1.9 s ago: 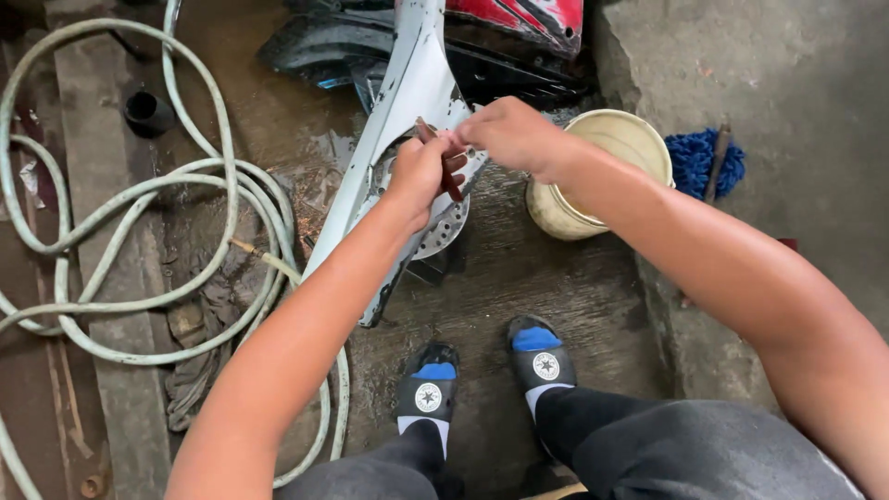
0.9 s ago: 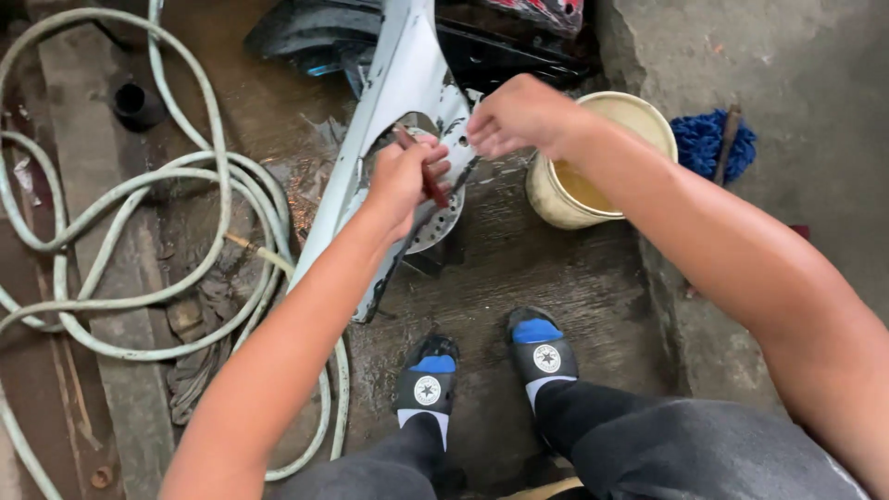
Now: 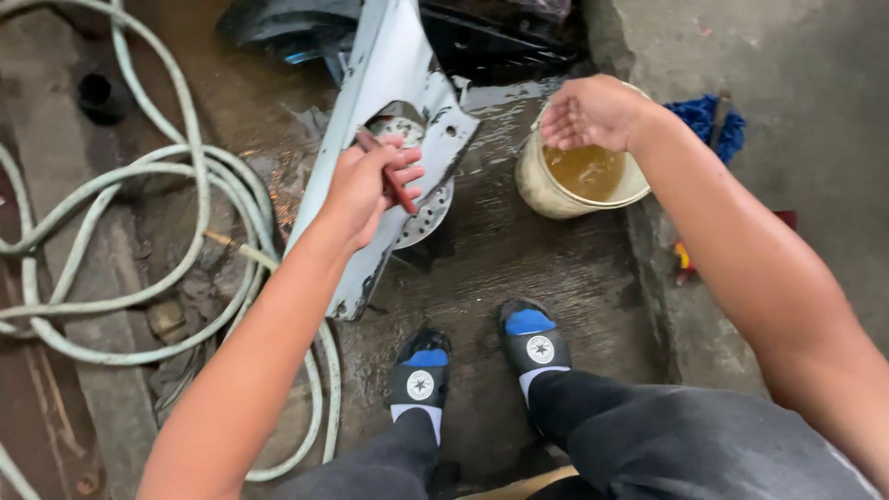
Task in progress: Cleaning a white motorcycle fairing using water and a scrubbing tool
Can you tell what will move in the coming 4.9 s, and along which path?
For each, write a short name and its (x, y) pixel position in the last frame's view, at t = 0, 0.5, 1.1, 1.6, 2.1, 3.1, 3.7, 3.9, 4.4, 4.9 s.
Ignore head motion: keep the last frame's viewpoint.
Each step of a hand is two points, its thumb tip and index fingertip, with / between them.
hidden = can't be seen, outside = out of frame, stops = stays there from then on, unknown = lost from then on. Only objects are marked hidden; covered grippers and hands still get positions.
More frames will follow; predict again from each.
white motorcycle fairing: (372, 106) (372, 106) (372, 106) (372, 106) (372, 106) (372, 106) (387, 92) (392, 92) (402, 96) (397, 151)
reddish-brown scrubbing pad: (392, 176) (408, 181) (405, 186) (419, 172) (427, 174) (460, 118) (546, 119) (548, 117) (536, 106) hidden
left hand: (397, 152)/(404, 142) (415, 156)/(420, 148) (412, 158)/(412, 148) (418, 144)/(430, 135) (429, 153)/(439, 142) (452, 75)/(490, 87) (447, 170)/(361, 73) (452, 176)/(368, 82) (437, 195)/(384, 74) (417, 232)/(391, 123)
right hand: (552, 102)/(546, 126) (503, 108)/(495, 124) (565, 131)/(563, 151) (476, 96)/(469, 102) (591, 140)/(590, 155) (468, 124)/(464, 111) (538, 127)/(540, 106) (536, 127)/(538, 103) (528, 129)/(528, 103) (493, 148)/(476, 154)

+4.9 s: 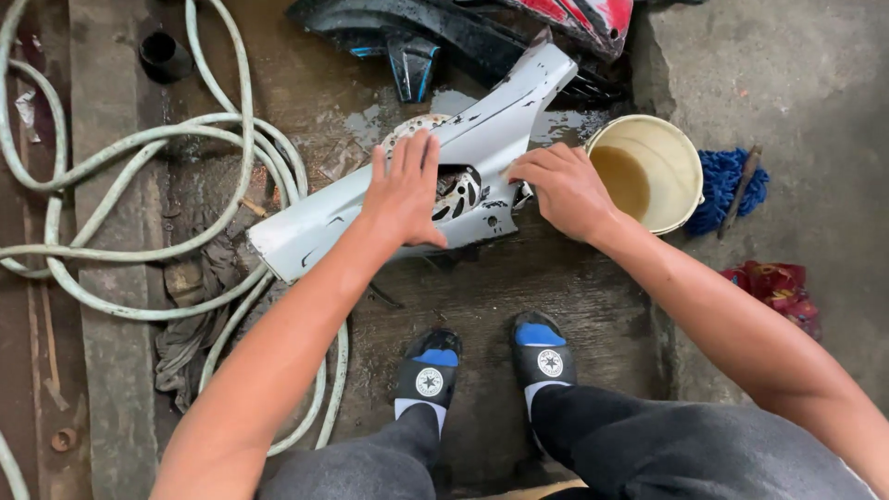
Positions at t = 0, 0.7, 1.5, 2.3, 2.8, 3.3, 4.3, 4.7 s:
left hand: (442, 243)/(433, 139) (454, 248)/(439, 140) stops
right hand: (528, 173)/(510, 176) (527, 186)/(506, 186) (535, 196)/(507, 181) (526, 211)/(498, 185) (513, 229)/(482, 202) (524, 221)/(493, 192) (535, 204)/(513, 185) (534, 209)/(509, 189)

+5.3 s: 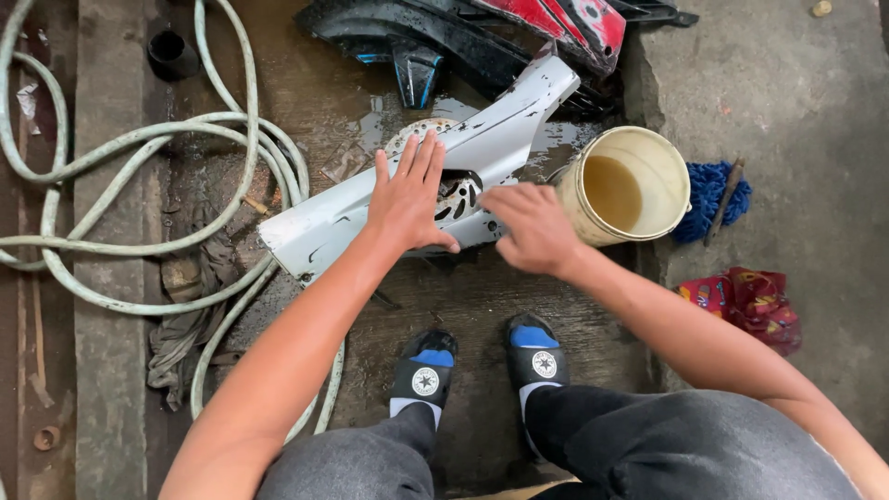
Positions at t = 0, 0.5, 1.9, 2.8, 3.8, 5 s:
right hand: (512, 232)/(482, 204) (507, 219)/(477, 186) (517, 224)/(491, 200) (523, 212)/(497, 181) (518, 221)/(486, 192) (526, 214)/(504, 193)

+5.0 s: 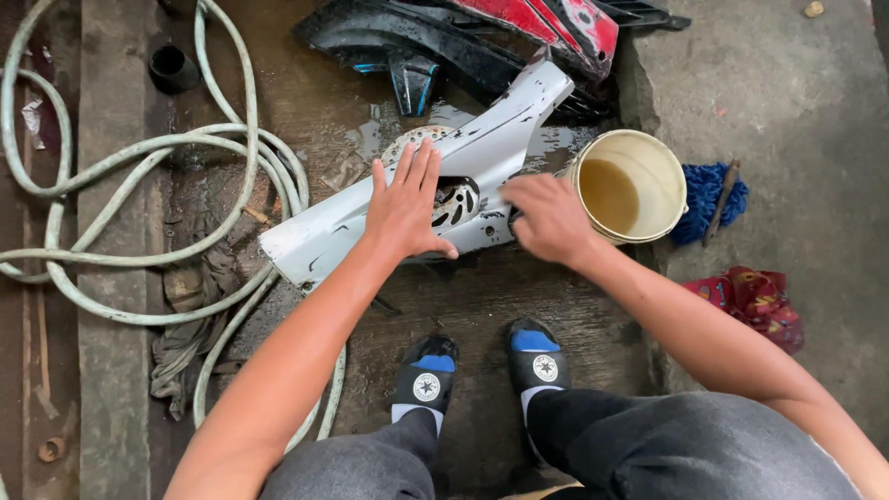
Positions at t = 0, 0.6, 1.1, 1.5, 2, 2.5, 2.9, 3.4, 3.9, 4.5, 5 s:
white motorcycle fairing: (440, 175) (440, 175) (439, 174) (441, 175) (440, 174) (442, 182) (417, 182) stops
reddish-brown scrubbing pad: hidden hidden hidden hidden hidden (515, 197) (520, 185) (465, 198) (456, 212) (432, 200) (475, 164)
left hand: (454, 253)/(436, 150) (454, 252)/(437, 150) (455, 253)/(436, 150) (455, 253)/(438, 150) (454, 255)/(438, 151) (466, 240)/(441, 154) (540, 207)/(535, 174) (489, 171)/(491, 164) (478, 182)/(481, 175) (438, 160)/(439, 163) (480, 157)/(464, 145)
right hand: (523, 218)/(501, 197) (510, 228)/(482, 199) (521, 217)/(494, 183) (529, 218)/(498, 187) (524, 228)/(500, 201) (524, 214)/(517, 195) (544, 185)/(538, 170) (572, 198)/(567, 206) (505, 168)/(490, 182) (579, 182)/(574, 193) (487, 178)/(470, 146)

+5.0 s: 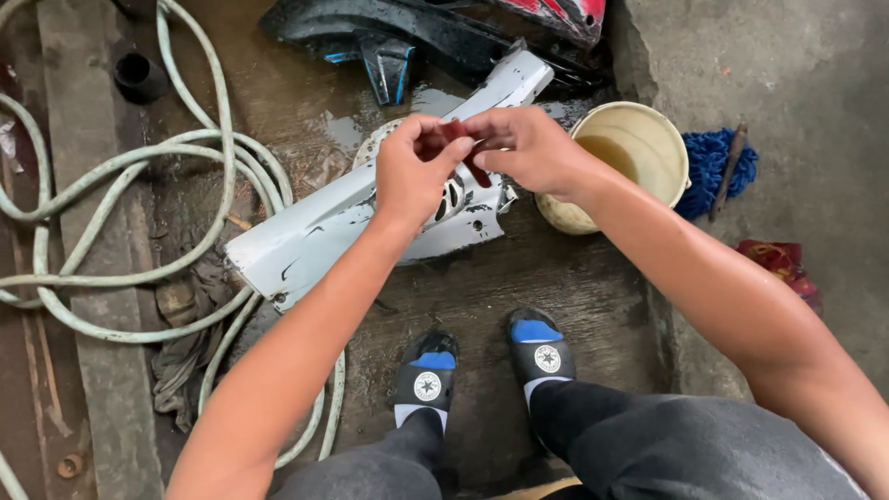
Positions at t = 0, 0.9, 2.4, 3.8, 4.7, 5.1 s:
white motorcycle fairing: (410, 183) (425, 165) stops
reddish-brown scrubbing pad: (465, 150) (497, 147) hidden (537, 129) hidden hidden
left hand: (470, 143)/(453, 131) (449, 252)/(415, 156) (445, 250)/(401, 158) (442, 247)/(424, 156) (442, 248)/(401, 160) (441, 250)/(405, 157)
right hand: (478, 164)/(459, 131) (492, 188)/(465, 163) (494, 171)/(468, 129) (518, 168)/(495, 142) (507, 160)/(486, 114) (503, 161)/(480, 117)

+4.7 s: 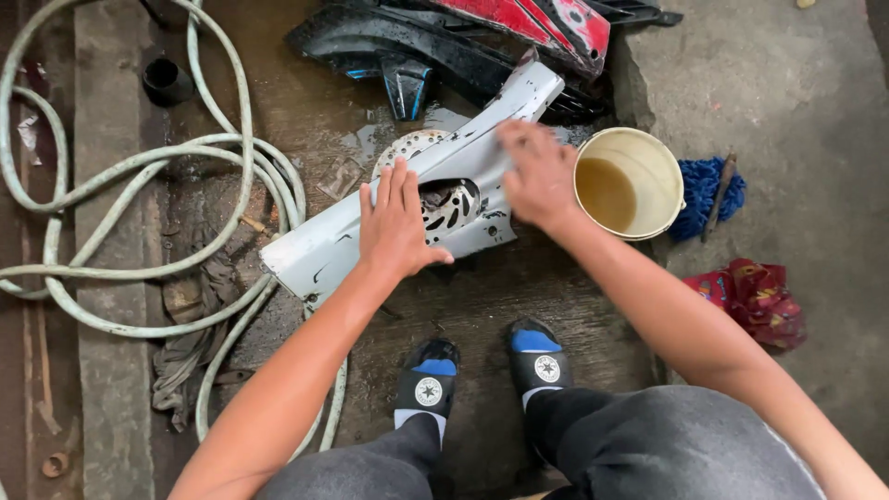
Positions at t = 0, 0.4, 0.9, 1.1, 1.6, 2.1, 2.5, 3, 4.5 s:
reddish-brown scrubbing pad: hidden hidden (526, 134) (480, 163) (521, 157) (516, 170) (519, 168) (533, 164) (538, 163)
right hand: (512, 177)/(493, 133) (508, 178)/(488, 136) (513, 178)/(495, 130) (468, 211)/(443, 169) (508, 198)/(484, 160) (503, 208)/(476, 182) (505, 204)/(482, 178) (502, 206)/(485, 164) (508, 201)/(487, 166)

